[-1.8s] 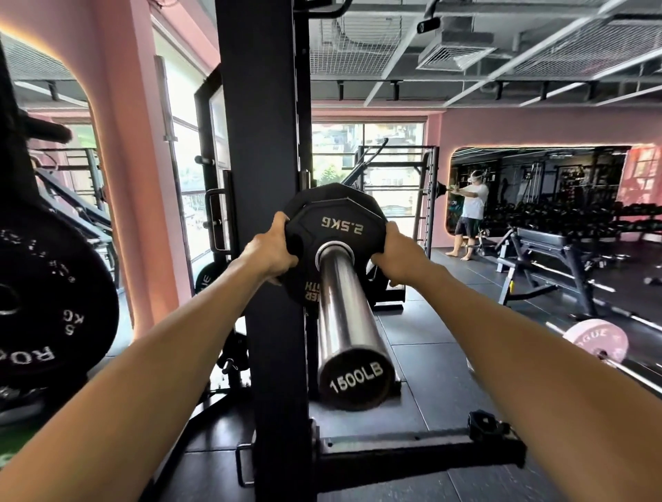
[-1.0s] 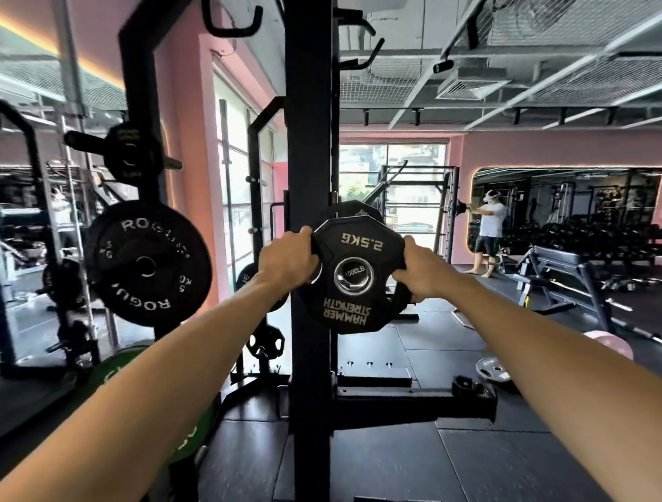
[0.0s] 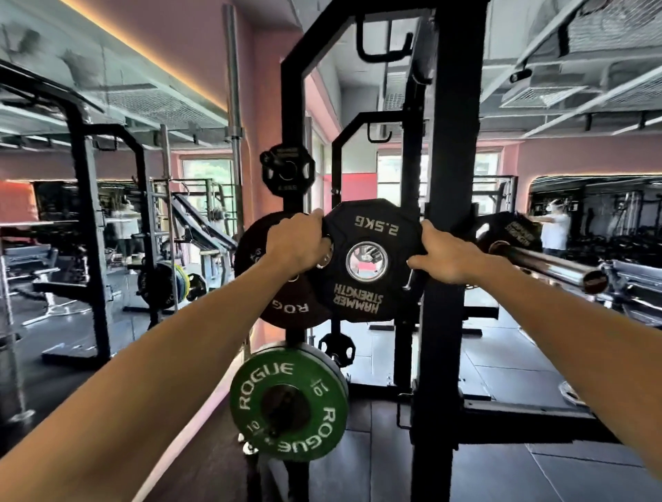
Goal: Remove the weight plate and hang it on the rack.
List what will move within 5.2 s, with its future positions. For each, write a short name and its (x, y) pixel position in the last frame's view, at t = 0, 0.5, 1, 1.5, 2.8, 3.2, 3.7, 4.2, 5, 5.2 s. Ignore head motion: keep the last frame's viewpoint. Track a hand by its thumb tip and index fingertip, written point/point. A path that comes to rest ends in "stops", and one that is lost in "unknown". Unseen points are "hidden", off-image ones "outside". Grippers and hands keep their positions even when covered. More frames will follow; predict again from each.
black 2.5 kg Hammer Strength plate: (366, 261) (277, 250) (250, 217) (253, 167) (290, 170) stops
left hand: (324, 236)/(316, 225) (244, 230)/(239, 219) (223, 200)/(221, 194) (225, 152)/(224, 147) (269, 165)/(266, 157) (264, 176)/(260, 154) (275, 211)/(269, 191) (281, 231)/(270, 216) (362, 255)/(340, 233) (414, 255)/(387, 233)
right hand: (404, 261)/(415, 241) (304, 250)/(313, 233) (274, 216)/(282, 202) (271, 170)/(278, 152) (308, 168)/(316, 158) (306, 176)/(314, 152) (303, 209)/(318, 192) (317, 228)/(331, 207) (414, 255)/(428, 226) (465, 258)/(477, 231)

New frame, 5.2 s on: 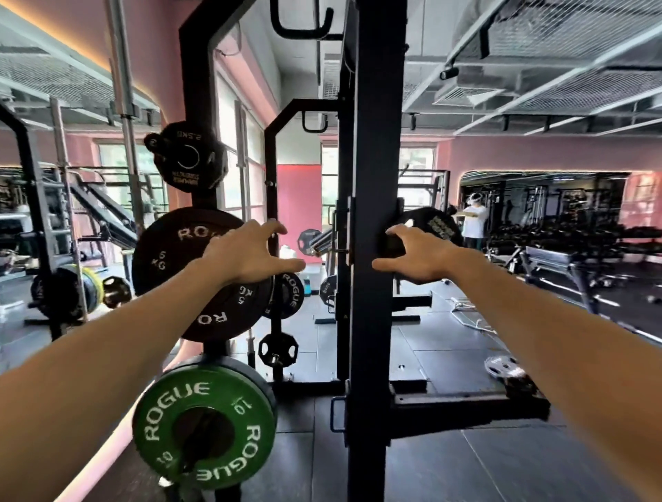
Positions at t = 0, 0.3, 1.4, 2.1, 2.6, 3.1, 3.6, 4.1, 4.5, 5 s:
black 5 kg Hammer Strength plate: (426, 234) (426, 234) (426, 234) (421, 246) (438, 256) (479, 276) (492, 272) (340, 270) (165, 264) (112, 253)
left hand: (309, 263)/(286, 235) (407, 259)/(375, 230) (400, 238)/(388, 223) (401, 225)/(394, 221) (409, 235)/(407, 234) (437, 247)/(432, 249) (441, 244)/(434, 244) (263, 229)/(267, 233) (83, 226)/(87, 227) (48, 225)/(55, 227)
right hand: (370, 263)/(386, 230) (458, 256)/(463, 224) (458, 258)/(470, 246) (451, 252)/(457, 241) (474, 260)/(472, 255) (525, 275)/(517, 264) (550, 262)/(548, 253) (404, 259)/(404, 248) (245, 252)/(245, 246) (177, 244)/(182, 241)

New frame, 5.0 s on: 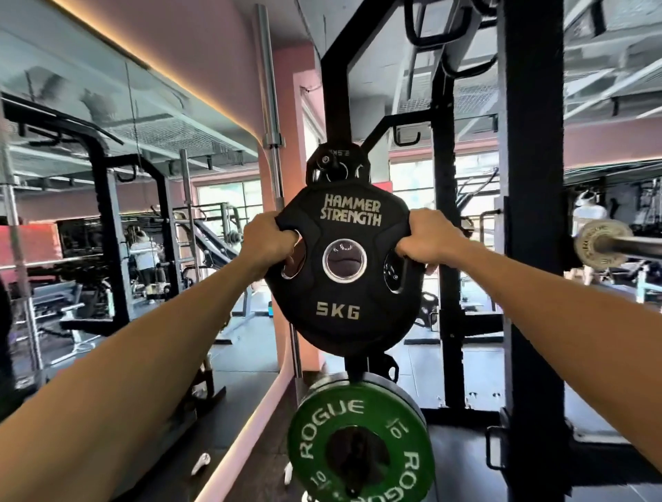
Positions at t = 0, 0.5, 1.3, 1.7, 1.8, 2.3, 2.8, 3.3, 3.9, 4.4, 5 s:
black 5 kg Hammer Strength plate: (344, 261) (330, 283) (338, 306) (344, 304) (345, 300) (349, 293) stops
left hand: (292, 236)/(296, 238) (288, 263)/(292, 263) (304, 289)/(310, 286) (314, 290)/(307, 281) (316, 286)/(306, 280) (323, 280)/(312, 269) (326, 281)/(316, 270) (329, 288)/(318, 276) (412, 310)/(375, 289) outside/(580, 258) outside
right hand: (404, 248)/(406, 245) (377, 271)/(377, 269) (375, 299)/(378, 295) (376, 296)/(382, 287) (375, 293)/(384, 280) (377, 287)/(385, 271) (373, 289)/(381, 269) (374, 287)/(379, 265) (473, 309)/(469, 270) outside outside

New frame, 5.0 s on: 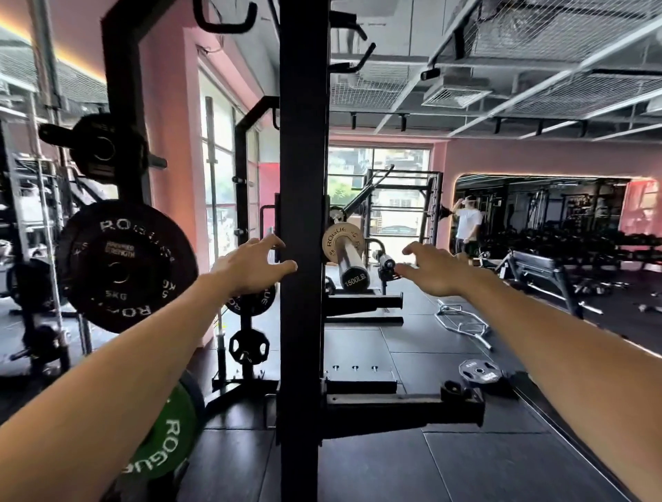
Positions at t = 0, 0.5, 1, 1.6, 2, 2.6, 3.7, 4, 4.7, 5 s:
small white Rogue 0.5 kg plate: (342, 243) (342, 243) (343, 243) (344, 247) (349, 260) (331, 277) outside outside (5, 172) (8, 133)
left hand: (297, 262)/(283, 245) (316, 242)/(309, 235) (328, 238)/(325, 239) (330, 241)/(327, 242) (327, 251)/(327, 250) (299, 261)/(298, 257) outside outside outside/(3, 157) (3, 119)/(8, 118)
right hand: (395, 263)/(404, 249) (378, 242)/(384, 239) (364, 244)/(364, 239) (361, 242)/(362, 245) (369, 254)/(371, 259) (365, 269)/(368, 273) (37, 236)/(57, 242) (39, 225)/(54, 229) (35, 166)/(51, 170) (37, 128)/(54, 135)

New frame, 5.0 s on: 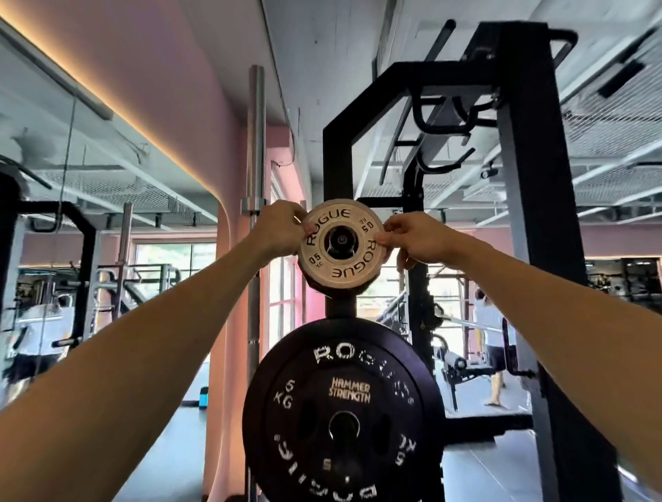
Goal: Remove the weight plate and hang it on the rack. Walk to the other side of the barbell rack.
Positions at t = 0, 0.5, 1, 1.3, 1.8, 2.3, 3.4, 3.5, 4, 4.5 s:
small white Rogue 0.5 kg plate: (341, 243) (342, 245) (340, 255) (340, 255) (340, 258) hidden hidden hidden hidden hidden
left hand: (314, 226)/(309, 224) (320, 232)/(311, 227) (322, 242)/(313, 237) (321, 245)/(313, 238) (386, 358)/(368, 348) outside unknown
right hand: (374, 235)/(377, 242) (368, 239)/(374, 247) (360, 250)/(373, 257) (360, 253)/(371, 259) (398, 341)/(409, 338) outside unknown

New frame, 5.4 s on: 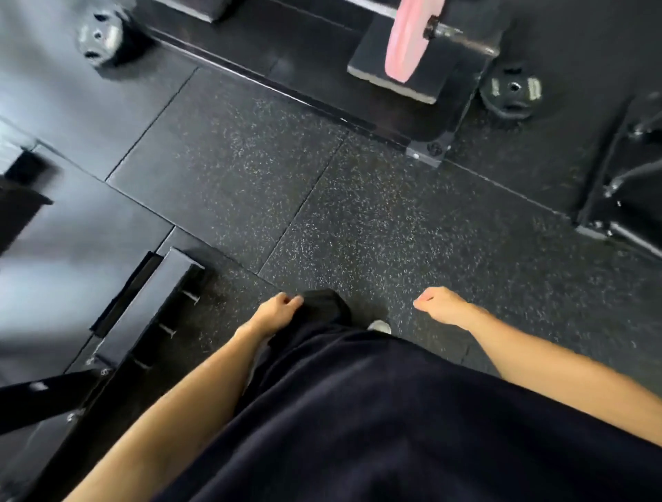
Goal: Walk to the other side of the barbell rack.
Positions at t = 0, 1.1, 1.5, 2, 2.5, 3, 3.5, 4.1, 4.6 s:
left hand: (301, 298)/(292, 308) (190, 72)/(192, 87) (120, 42)/(129, 56) outside outside outside outside outside outside
right hand: (417, 303)/(425, 309) (249, 21)/(255, 26) outside outside outside outside outside outside outside

